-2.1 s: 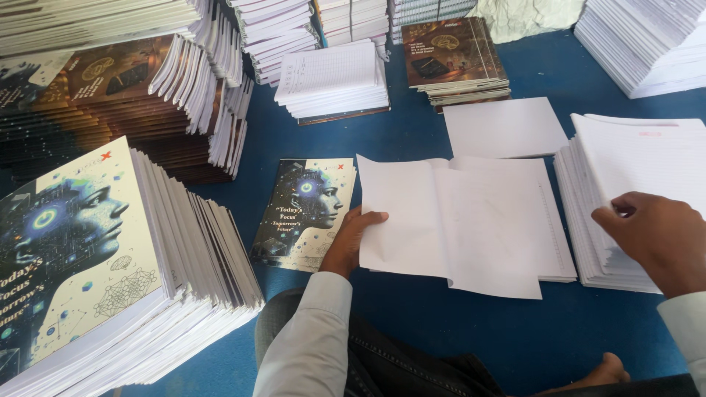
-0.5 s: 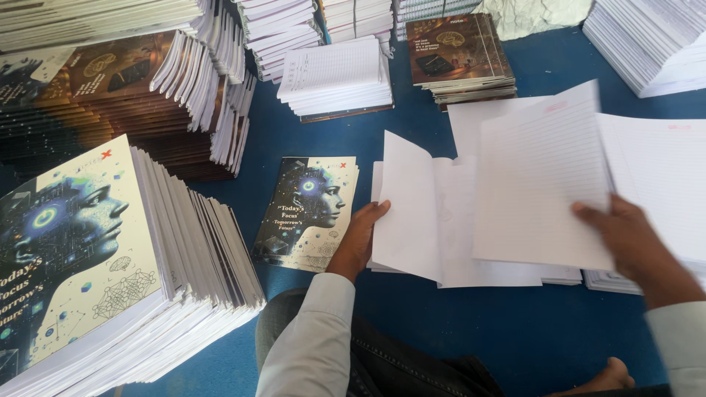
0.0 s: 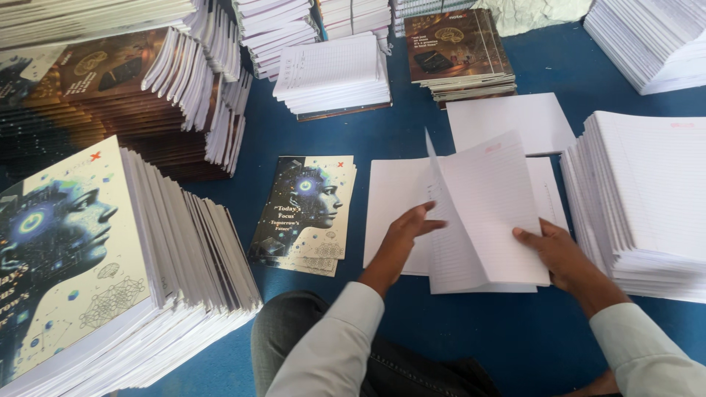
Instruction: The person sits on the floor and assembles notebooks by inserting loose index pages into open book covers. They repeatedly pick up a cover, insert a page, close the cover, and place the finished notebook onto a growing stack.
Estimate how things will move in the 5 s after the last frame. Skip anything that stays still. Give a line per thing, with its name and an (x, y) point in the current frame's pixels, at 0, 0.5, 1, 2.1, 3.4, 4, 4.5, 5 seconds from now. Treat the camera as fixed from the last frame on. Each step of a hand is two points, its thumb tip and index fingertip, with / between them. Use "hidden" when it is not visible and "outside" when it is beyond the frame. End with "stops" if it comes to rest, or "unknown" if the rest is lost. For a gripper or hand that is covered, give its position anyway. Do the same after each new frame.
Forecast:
notebook cover with face print: (303, 206) (303, 206) (303, 206) (303, 206) (303, 206) (300, 210) (304, 188) (404, 196)
left hand: (422, 211)/(434, 206) (405, 215)/(413, 217) (397, 207)/(410, 206) (412, 213)/(418, 213) (372, 211)/(356, 216) (340, 229)/(329, 227) (307, 188)/(309, 190) (416, 218)/(415, 211)
right hand: (515, 232)/(521, 226) (504, 235)/(494, 226) (497, 242)/(489, 227) (491, 244)/(485, 230) (491, 240)/(489, 230) (489, 245)/(486, 234) (487, 242)/(487, 229) (491, 239)/(489, 229)

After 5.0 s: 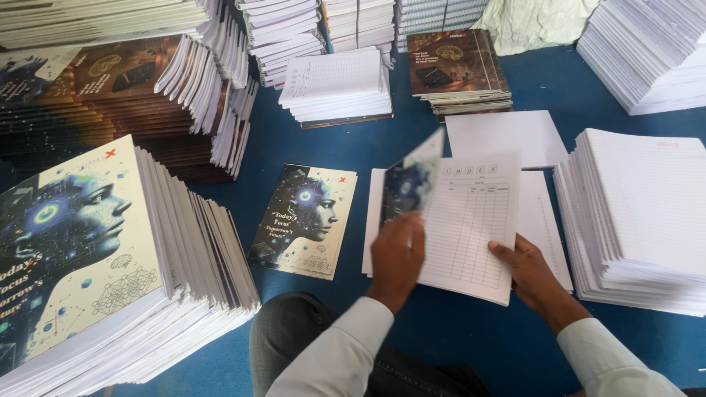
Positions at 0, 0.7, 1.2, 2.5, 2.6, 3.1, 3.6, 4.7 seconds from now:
folded white index sheet: (466, 229) (491, 214) hidden hidden hidden hidden hidden hidden
notebook cover with face print: (410, 198) (432, 224) (449, 221) (451, 220) (450, 222) (438, 210) (437, 190) (61, 253)
left hand: (419, 222)/(419, 215) (402, 222)/(390, 223) (393, 213)/(404, 211) (400, 214)/(409, 219) (398, 215)/(408, 221) (386, 211)/(398, 215) (361, 210)/(383, 210) (380, 233)/(389, 232)
right hand: (491, 245)/(489, 237) (489, 247)/(479, 238) (489, 251)/(479, 234) (487, 250)/(478, 237) (486, 248)/(481, 226) (485, 245)/(477, 244) (489, 236)/(486, 221) (114, 269)/(111, 256)

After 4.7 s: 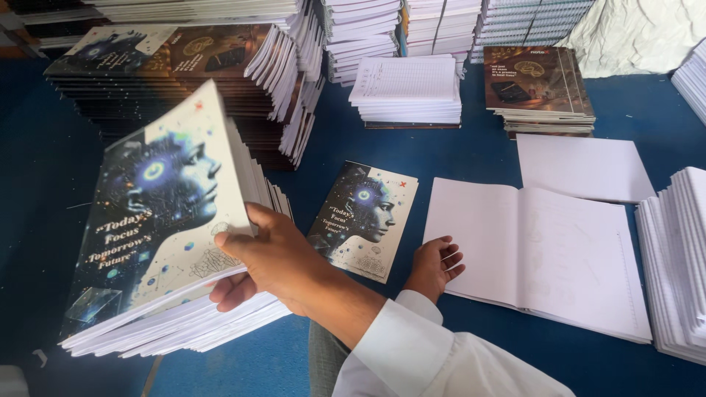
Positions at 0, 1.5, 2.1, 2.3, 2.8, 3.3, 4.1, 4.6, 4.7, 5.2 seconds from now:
folded white index sheet: (521, 251) (521, 251) (520, 246) (520, 248) (518, 240) (523, 245) (505, 245) stops
bundle of ruled pages: (698, 215) (698, 215) (698, 215) (698, 215) (698, 215) (698, 215) outside outside outside outside
left hand: (440, 236)/(449, 236) (422, 237)/(422, 249) (433, 231)/(437, 233) (429, 221)/(434, 231) (451, 234)/(447, 231) (444, 223)/(450, 222) (435, 219)/(441, 211) (440, 219)/(444, 212) (440, 218)/(442, 213) (446, 214)/(450, 221)
right hand: (220, 236)/(212, 223) (466, 277)/(472, 262) (463, 267)/(467, 276) (469, 269)/(486, 283) (499, 279)/(508, 272) (691, 258)/outside outside outside outside outside

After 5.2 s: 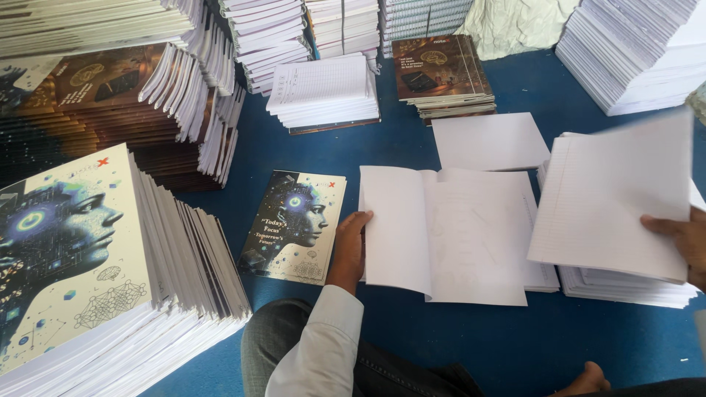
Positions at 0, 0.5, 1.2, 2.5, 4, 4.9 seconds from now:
folded white index sheet: (428, 234) (429, 232) (463, 237) (451, 225) (443, 215) (444, 220)
bundle of ruled pages: (612, 198) (487, 220) hidden hidden hidden hidden
left hand: (369, 213)/(375, 219) (376, 213)/(383, 216) (407, 233)/(403, 234) (392, 211)/(406, 213) (402, 217)/(408, 213) (347, 243)/(309, 220)
right hand: (642, 221)/(648, 212) (513, 239)/(522, 231) (498, 249)/(491, 238) (486, 249)/(482, 229) (512, 222)/(475, 235) (474, 253)/(473, 244)

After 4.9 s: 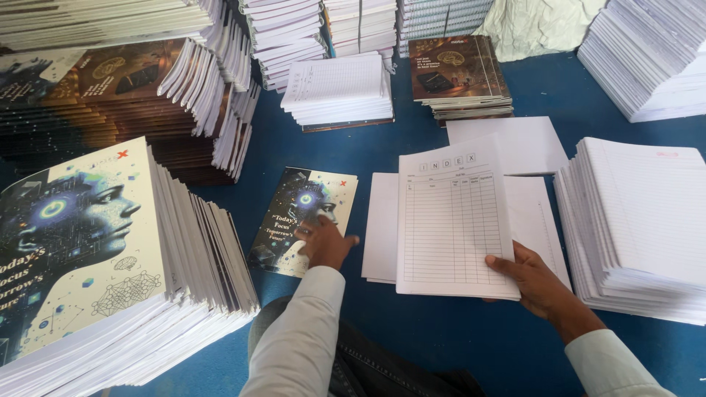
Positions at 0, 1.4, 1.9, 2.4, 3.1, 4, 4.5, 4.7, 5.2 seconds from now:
folded white index sheet: (455, 221) (502, 193) (471, 227) (488, 221) hidden hidden hidden hidden hidden
notebook cover with face print: (303, 222) (366, 215) (412, 221) (426, 229) (452, 216) (450, 215) (452, 216) (450, 216) (447, 218)
left hand: (355, 240)/(318, 216) (382, 212)/(376, 230) (434, 231)/(429, 244) (402, 233)/(374, 237) (394, 214)/(404, 210) (389, 210)/(400, 210) (399, 214)/(408, 213) stops
right hand: (485, 255)/(484, 246) (526, 237)/(522, 226) (490, 257)/(489, 245) (488, 259)/(484, 247) (491, 258)/(478, 244) (492, 262)/(478, 245) (489, 266)/(476, 261) (484, 268)/(473, 261) (485, 258)/(483, 244)

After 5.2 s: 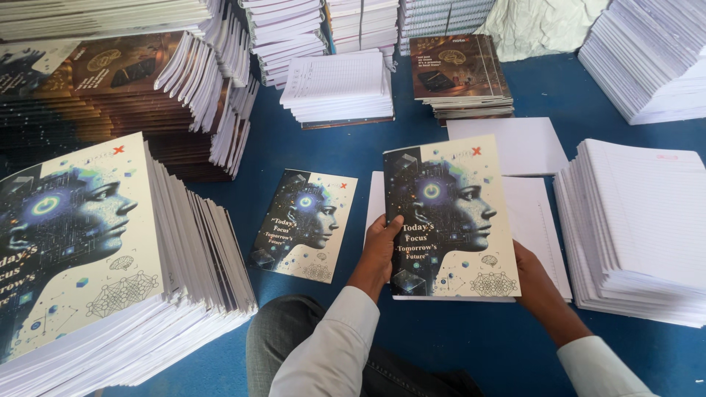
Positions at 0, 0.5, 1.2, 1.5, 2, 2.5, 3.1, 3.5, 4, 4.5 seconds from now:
notebook cover with face print: (449, 218) (437, 213) (331, 129) (153, 149) (56, 244) (72, 248) (63, 260) stops
folded white index sheet: (533, 221) (533, 221) (533, 221) (533, 221) (533, 221) (533, 221) (533, 221) (453, 236) stops
left hand: (403, 217)/(407, 216) (391, 214)/(395, 213) (362, 212)/(383, 219) (370, 218)/(382, 221) (372, 224)/(381, 228) (375, 229)/(387, 229) (365, 243)/(361, 242) (373, 236)/(376, 238) (388, 233)/(391, 235) (380, 217)/(380, 232)
right hand: (488, 259)/(485, 245) (483, 263)/(481, 258) (405, 199)/(390, 191) (214, 215)/(205, 198) (105, 286)/(105, 278) (95, 292)/(137, 253) (392, 239)/(401, 220) (414, 289)/(424, 264) (402, 267)/(404, 261) (412, 263)/(425, 268)

